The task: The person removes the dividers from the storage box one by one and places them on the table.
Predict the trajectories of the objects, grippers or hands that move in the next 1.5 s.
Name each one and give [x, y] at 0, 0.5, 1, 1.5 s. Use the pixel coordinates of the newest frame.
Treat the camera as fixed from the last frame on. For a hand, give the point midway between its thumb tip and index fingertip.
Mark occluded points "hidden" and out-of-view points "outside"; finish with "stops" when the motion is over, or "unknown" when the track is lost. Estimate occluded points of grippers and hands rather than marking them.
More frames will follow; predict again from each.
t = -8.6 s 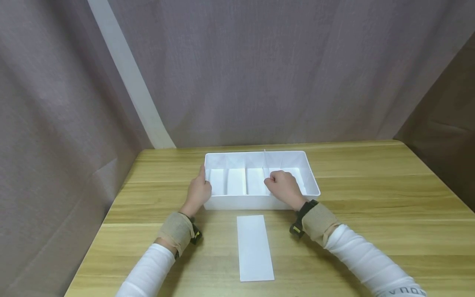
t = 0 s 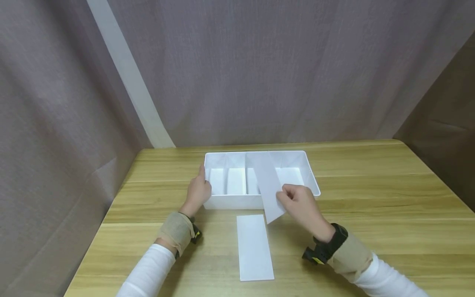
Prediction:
white plastic divider: [269, 188] [268, 192] [267, 195] [267, 201]
right hand: [292, 198] [292, 202] [291, 205] [289, 209]

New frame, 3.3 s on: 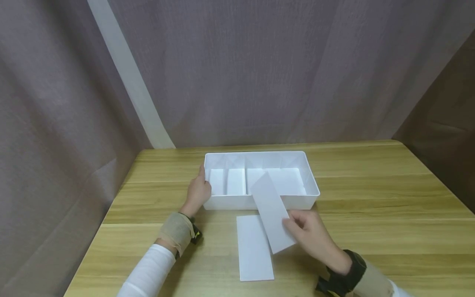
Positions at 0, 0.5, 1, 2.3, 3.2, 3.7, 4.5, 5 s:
white plastic divider: [272, 212] [274, 217] [274, 221] [279, 230] [281, 233] [283, 234] stops
right hand: [296, 224] [297, 230] [297, 234] [301, 241] [304, 243] [304, 243] stops

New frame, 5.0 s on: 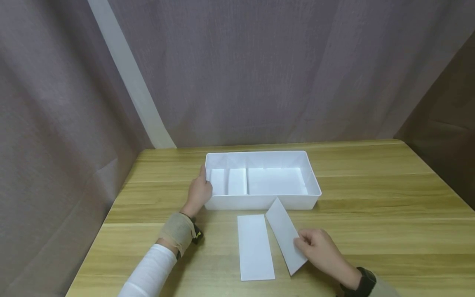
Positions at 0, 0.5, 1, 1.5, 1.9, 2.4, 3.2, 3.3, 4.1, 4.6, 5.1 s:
white plastic divider: [286, 236] [286, 236] [282, 241] [281, 241] [282, 243] [281, 247] stops
right hand: [309, 243] [309, 246] [306, 251] [307, 253] [307, 255] [310, 260] [311, 258] [311, 257] [304, 250] [298, 242] [296, 233]

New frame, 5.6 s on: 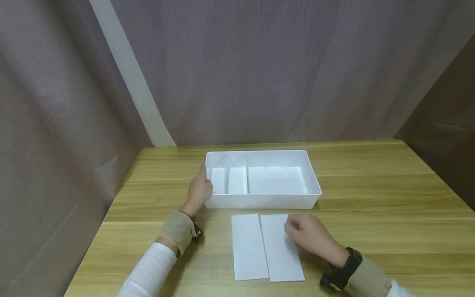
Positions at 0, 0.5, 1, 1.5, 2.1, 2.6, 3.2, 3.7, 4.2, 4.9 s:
right hand: [296, 229] [295, 226] [294, 222] [291, 218] [288, 214] [286, 212] [285, 203] [285, 199] [284, 197] [282, 194]

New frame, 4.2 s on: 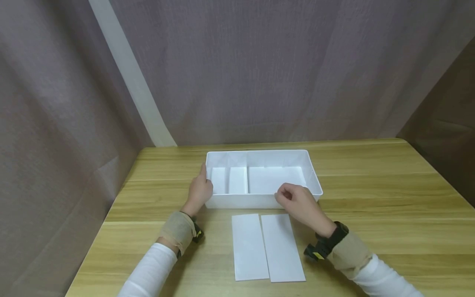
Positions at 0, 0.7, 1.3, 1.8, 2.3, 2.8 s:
right hand: [285, 197] [282, 194] [280, 191] [278, 189] [275, 187] [274, 185]

